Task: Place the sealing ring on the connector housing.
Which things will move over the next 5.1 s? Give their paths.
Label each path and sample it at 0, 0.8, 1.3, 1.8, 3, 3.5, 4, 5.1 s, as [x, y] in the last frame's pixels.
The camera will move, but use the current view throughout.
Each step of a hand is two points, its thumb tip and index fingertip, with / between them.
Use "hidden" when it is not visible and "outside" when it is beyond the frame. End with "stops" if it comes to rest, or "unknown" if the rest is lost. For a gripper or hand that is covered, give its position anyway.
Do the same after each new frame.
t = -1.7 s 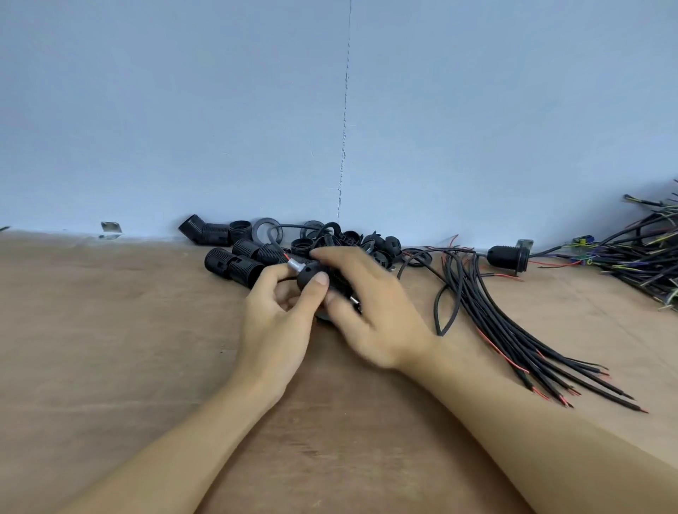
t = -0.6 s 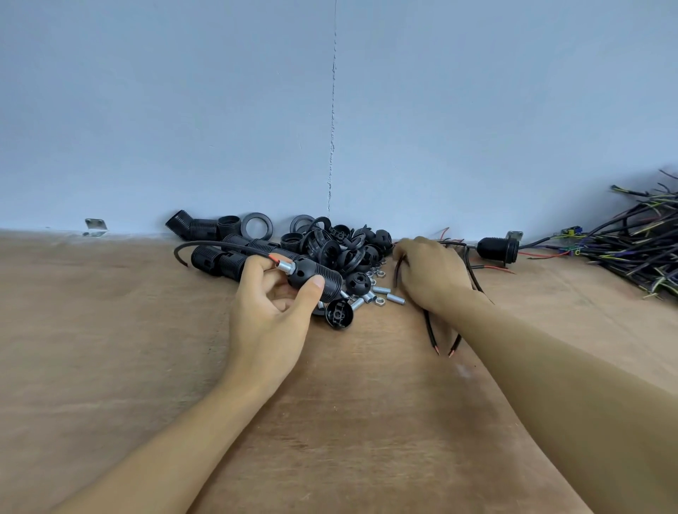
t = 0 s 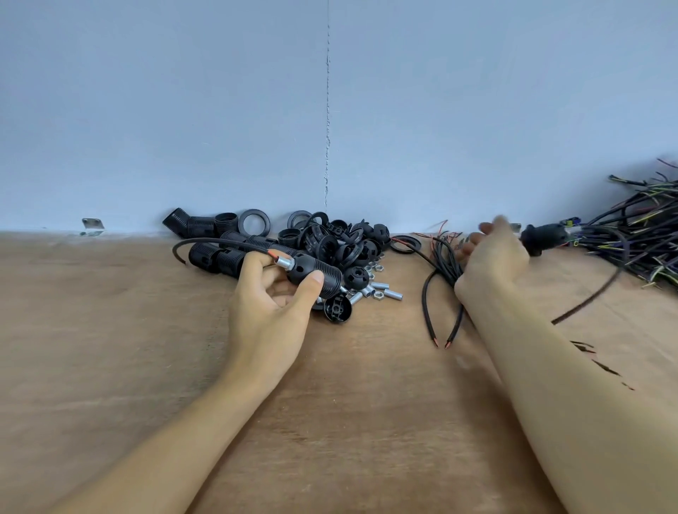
black threaded socket housing with cable: [316, 273] [332, 276] [332, 279] [341, 284] [337, 289] [364, 300] [336, 277] [339, 287]
black threaded socket housing with cable: [542, 237] [561, 252] stops
black sealing ring: [406, 244] [409, 223] [378, 236] [367, 278] [354, 294] [388, 307] [357, 274] [358, 292]
left hand: [319, 272]/[297, 264] [326, 285]/[315, 259] [321, 279]/[317, 270] [331, 286]/[322, 273] [333, 297]/[318, 277] [355, 313]/[347, 282] [331, 292]/[315, 272] [334, 290]/[322, 276]
right hand: [485, 221]/[469, 229] [432, 219]/[424, 219] [404, 230]/[389, 236] [374, 279]/[364, 278] [364, 282]/[352, 268] [388, 248]/[364, 329] [403, 238]/[343, 323] [391, 245]/[343, 275]

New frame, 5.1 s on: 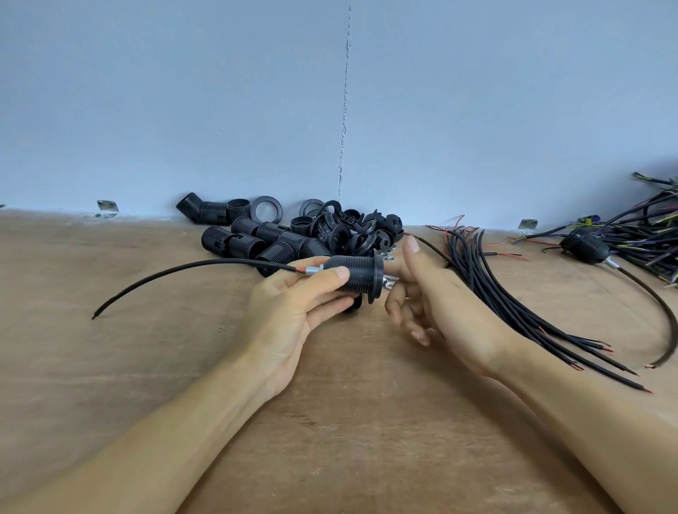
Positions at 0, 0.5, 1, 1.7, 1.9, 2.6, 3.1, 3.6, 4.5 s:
black threaded socket housing with cable: [352, 274] [352, 277] [350, 276] [347, 271] [361, 283] [360, 282] [361, 285] [350, 282] [451, 239]
black sealing ring: [376, 276] [371, 278] [368, 279] [365, 270] [370, 285] [365, 286] [369, 287] [356, 288] [446, 249]
left hand: [347, 277]/[335, 263] [338, 275]/[335, 263] [339, 278]/[332, 266] [338, 276]/[329, 261] [347, 281]/[342, 269] [352, 279]/[348, 270] [362, 283]/[346, 272] [344, 269]/[339, 278] [362, 291]/[361, 284]
right hand: [409, 232]/[357, 262] [410, 233]/[356, 262] [412, 227]/[358, 250] [406, 234]/[354, 270] [404, 235]/[368, 285] [363, 290]/[359, 260] [363, 312]/[361, 266] [353, 315]/[370, 234] [450, 218]/[450, 222]

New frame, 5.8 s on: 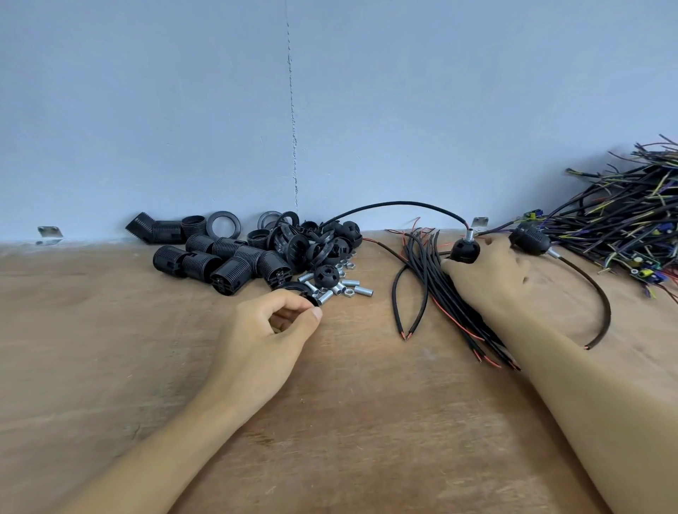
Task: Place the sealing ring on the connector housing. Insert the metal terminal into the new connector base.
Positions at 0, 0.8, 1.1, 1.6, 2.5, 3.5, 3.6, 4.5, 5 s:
black threaded socket housing with cable: [465, 251] [510, 238] [527, 233] [536, 244] [554, 265] stops
black domed connector base: [303, 294] [303, 294] [303, 294] [303, 294] [303, 294] [304, 293] [296, 311] [288, 313] [288, 319]
black cable with red wire tips: hidden hidden hidden hidden [424, 273] [452, 286] stops
left hand: [316, 310]/[320, 306] [319, 311]/[323, 307] [320, 311]/[324, 308] [320, 317]/[325, 317] [322, 319]/[325, 314] [320, 323]/[320, 278] [318, 322]/[319, 295] [301, 318]/[311, 298] [313, 320]/[297, 312]
right hand: [450, 263]/[480, 251] [453, 231]/[476, 213] [475, 230]/[516, 221] [491, 224]/[533, 214] [421, 246]/[410, 240] [312, 313]/[326, 286] [306, 319]/[321, 297] [362, 289]/[359, 285] [345, 289]/[348, 290]

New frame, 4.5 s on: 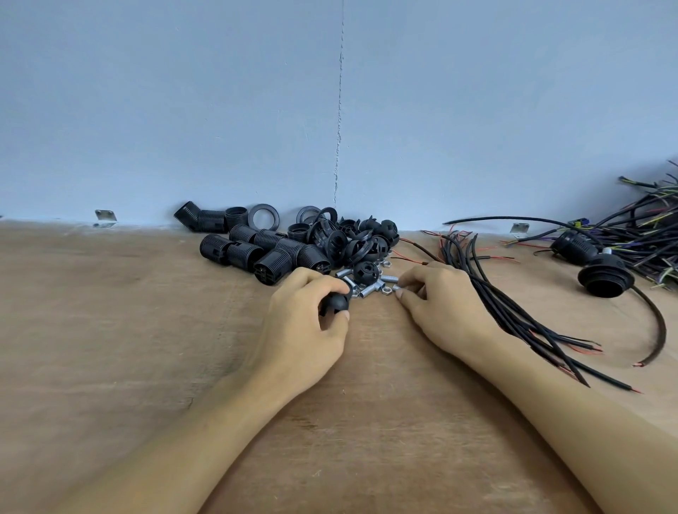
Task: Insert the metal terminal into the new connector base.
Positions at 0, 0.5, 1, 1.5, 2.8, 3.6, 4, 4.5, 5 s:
black domed connector base: [335, 305] [332, 312] [336, 307] [349, 321] hidden hidden hidden hidden hidden
silver threaded metal tube: [398, 289] hidden hidden hidden [366, 289] [367, 289] [366, 292] [361, 295] [369, 299]
small silver nut: [387, 289] [377, 290] [368, 291] [357, 292] [353, 289] [354, 289] [355, 292] [355, 295] [362, 301]
left hand: [341, 312]/[352, 293] [353, 315]/[340, 306] [347, 303]/[354, 289] [348, 297]/[367, 297] [354, 294]/[356, 282] [350, 295]/[356, 286] [356, 305]/[357, 290] [357, 307]/[358, 294] [366, 315]/[364, 298]
right hand: [400, 288]/[397, 284] [384, 287]/[386, 288] [389, 275]/[389, 278] [361, 295]/[361, 293] [370, 295]/[362, 284] [370, 297]/[362, 286] [368, 297]/[360, 290] [368, 293]/[363, 295] [371, 281]/[383, 317]

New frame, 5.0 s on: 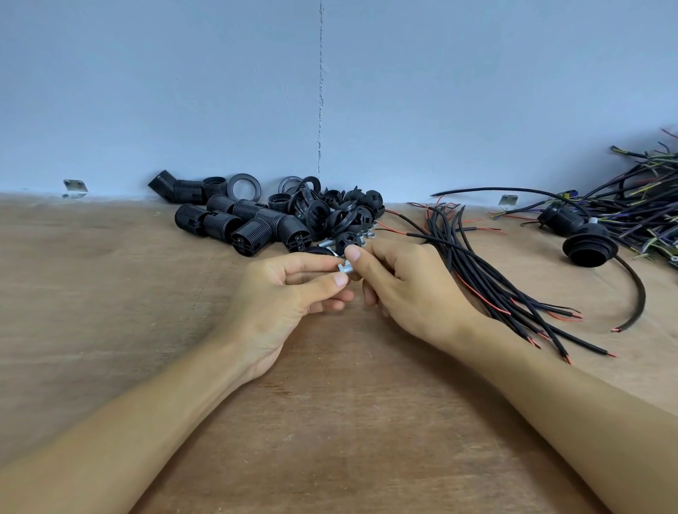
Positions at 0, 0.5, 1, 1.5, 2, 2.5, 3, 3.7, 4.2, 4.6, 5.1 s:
left hand: [343, 282]/[342, 266] [333, 264]/[339, 258] [337, 273]/[337, 256] [336, 274]/[336, 257] [336, 274]/[336, 258] [338, 275]/[337, 260] [339, 275]/[337, 261] [339, 277]/[338, 256] [337, 273]/[339, 258] [335, 275]/[337, 262] [340, 271]/[337, 263]
right hand: [350, 247]/[362, 285] [346, 263]/[340, 258] [347, 255]/[345, 257] [348, 249]/[350, 270] [350, 250]/[356, 266] [356, 237]/[362, 283] [351, 255]/[355, 270] [355, 245]/[353, 263] [349, 260]/[352, 269] [348, 260]/[353, 274] [343, 273]/[349, 275]

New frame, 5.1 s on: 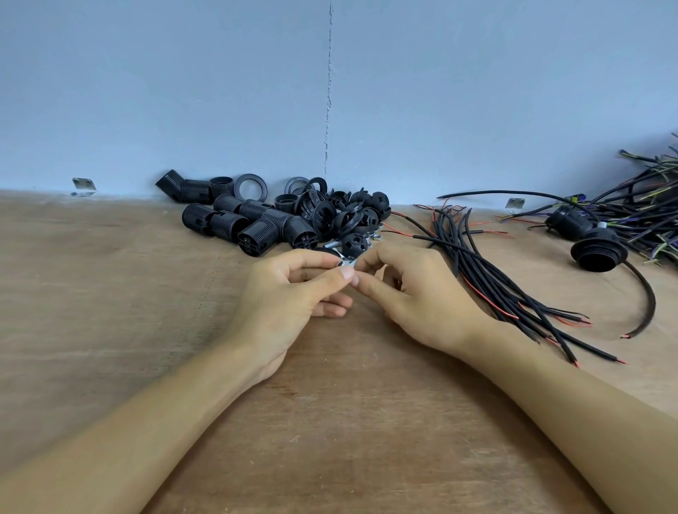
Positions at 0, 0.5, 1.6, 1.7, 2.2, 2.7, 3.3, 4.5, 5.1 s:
left hand: [347, 272]/[343, 265] [341, 275]/[340, 265] [345, 282]/[342, 264] [348, 284]/[344, 266] [350, 287]/[347, 269] [347, 283]/[344, 267] [337, 296]/[327, 256] [344, 286]/[337, 252] [347, 283]/[335, 258]
right hand: [350, 274]/[356, 277] [355, 272]/[353, 261] [355, 261]/[357, 269] [360, 245]/[367, 284] [374, 228]/[373, 284] [361, 249]/[357, 268] [363, 265]/[361, 261] [349, 274]/[345, 266] [355, 268]/[349, 260]

